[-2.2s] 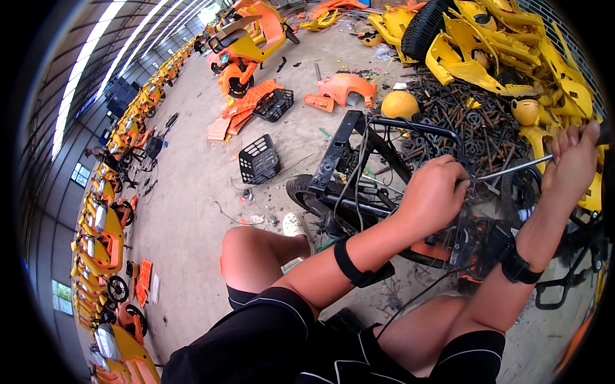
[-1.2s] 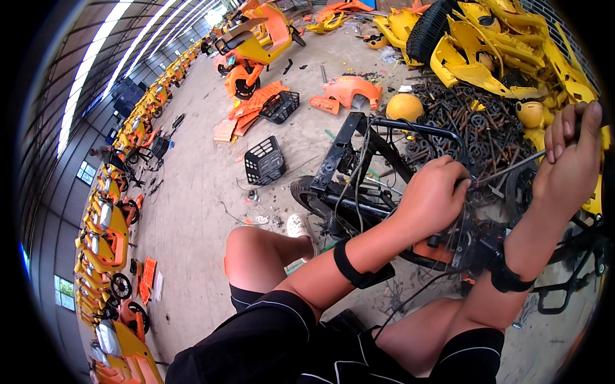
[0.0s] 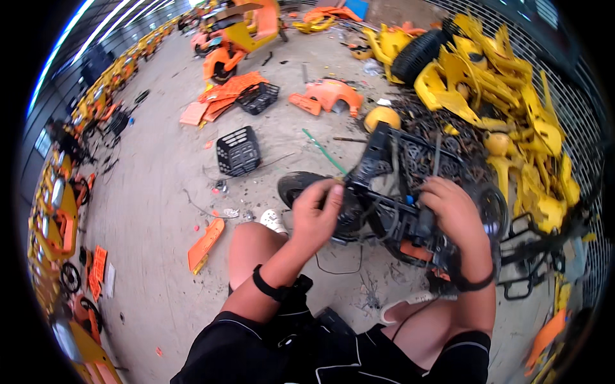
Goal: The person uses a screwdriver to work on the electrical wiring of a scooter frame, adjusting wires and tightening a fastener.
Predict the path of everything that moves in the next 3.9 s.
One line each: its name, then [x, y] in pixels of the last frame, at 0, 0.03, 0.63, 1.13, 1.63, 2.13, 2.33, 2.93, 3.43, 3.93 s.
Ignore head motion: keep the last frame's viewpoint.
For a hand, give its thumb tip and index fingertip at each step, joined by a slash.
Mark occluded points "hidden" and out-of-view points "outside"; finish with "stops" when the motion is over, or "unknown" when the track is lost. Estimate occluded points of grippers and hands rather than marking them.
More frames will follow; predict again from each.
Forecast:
grey electrical wiring cable: [343, 181] [340, 181] [363, 231] [365, 236] [362, 236] [364, 237] [369, 237] [370, 243] [366, 233] [366, 233]
left hand: [341, 189]/[340, 184] [340, 189]/[339, 184] [353, 231]/[357, 223] [359, 241]/[362, 234] [357, 243]/[361, 236] [360, 241]/[362, 234] [363, 242]/[365, 235] [364, 248]/[364, 243] [360, 237]/[361, 230] [359, 239]/[362, 230]
right hand: [439, 207]/[429, 200] [440, 208]/[428, 200] [366, 248]/[373, 234] [362, 242]/[362, 248] [363, 238]/[361, 248] [366, 241]/[363, 244] [367, 246]/[368, 244] [366, 250]/[372, 250] [360, 242]/[365, 235] [365, 242]/[366, 239]

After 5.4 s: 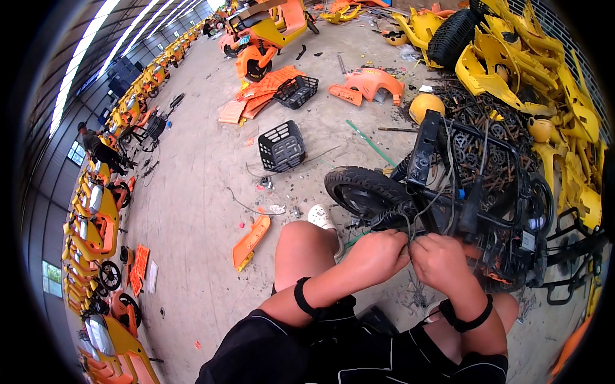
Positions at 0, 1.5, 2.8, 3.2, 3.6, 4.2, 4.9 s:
grey electrical wiring cable: [410, 242] [407, 279] [405, 256] [403, 259] [413, 247] [411, 247] [421, 238]
left hand: [403, 255]/[396, 249] [393, 291]/[388, 281] [395, 265]/[393, 260] [394, 267]/[390, 263] [405, 264]/[402, 257] [402, 261]/[400, 256] [409, 257]/[405, 249]
right hand: [416, 258]/[418, 252] [402, 294]/[417, 294] [403, 265]/[412, 262] [402, 266]/[404, 268] [412, 257]/[410, 265] [411, 257]/[409, 266] [418, 250]/[413, 261]

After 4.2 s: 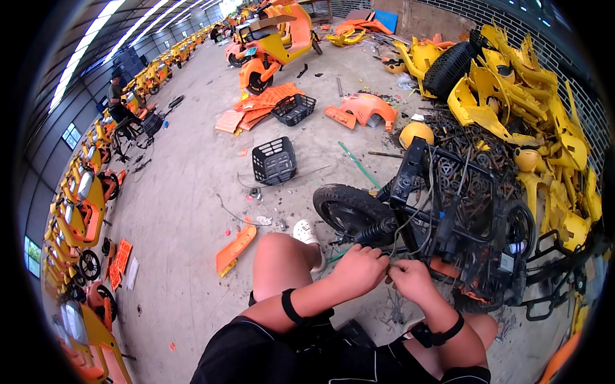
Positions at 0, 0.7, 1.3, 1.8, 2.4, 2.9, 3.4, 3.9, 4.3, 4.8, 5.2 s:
grey electrical wiring cable: [391, 259] [400, 251] [397, 250] [397, 248] [398, 250] [397, 252] [395, 255] [387, 254] [374, 261] [374, 262] [372, 255]
left hand: [382, 272]/[380, 266] [389, 268]/[385, 260] [395, 268]/[393, 238] [392, 258]/[397, 244] [395, 255]/[395, 247] [390, 256]/[390, 250] [377, 259]/[394, 255] [382, 265]/[382, 252] [370, 269]/[367, 268] [372, 267]/[370, 276] [372, 265]/[366, 272]
right hand: [391, 269]/[388, 277] [398, 263]/[392, 272] [401, 253]/[393, 259] [400, 250]/[394, 259] [400, 252]/[399, 254] [399, 255]/[395, 256] [395, 265]/[394, 264] [391, 260]/[393, 260] [374, 278]/[380, 274] [374, 279]/[381, 272] [365, 279]/[369, 275]

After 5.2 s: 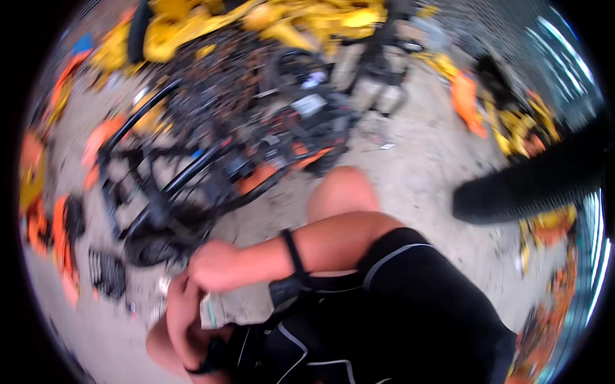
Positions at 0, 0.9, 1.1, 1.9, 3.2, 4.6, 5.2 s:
grey electrical wiring cable: [188, 266] hidden hidden hidden [202, 278] [226, 258] [220, 273]
left hand: [197, 273]/[205, 279] [208, 277]/[213, 283] [204, 292]/[215, 292] [223, 321]/[205, 286] [210, 288]/[205, 291] [229, 274]/[222, 270] [224, 284]/[222, 282]
right hand: [211, 286]/[209, 278] [208, 280]/[215, 269] [203, 285]/[213, 275] [203, 283]/[208, 273] [212, 284]/[209, 275] [230, 262]/[239, 266] [232, 285]/[235, 280]

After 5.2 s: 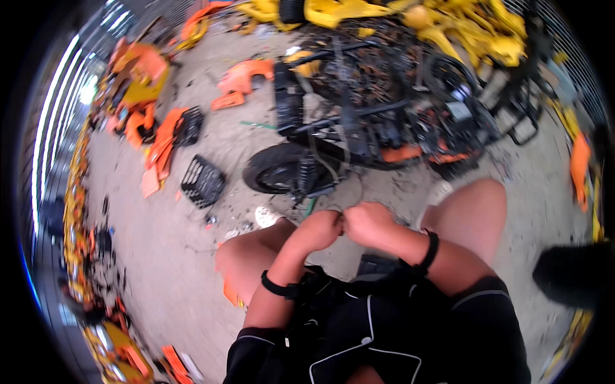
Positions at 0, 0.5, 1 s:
grey electrical wiring cable: [342, 213] [341, 203] [351, 201]
left hand: [340, 224]/[337, 223] [340, 216]/[333, 212] [352, 216]/[343, 212]
right hand: [348, 227]/[352, 225] [345, 210]/[348, 217] [355, 210]/[358, 221]

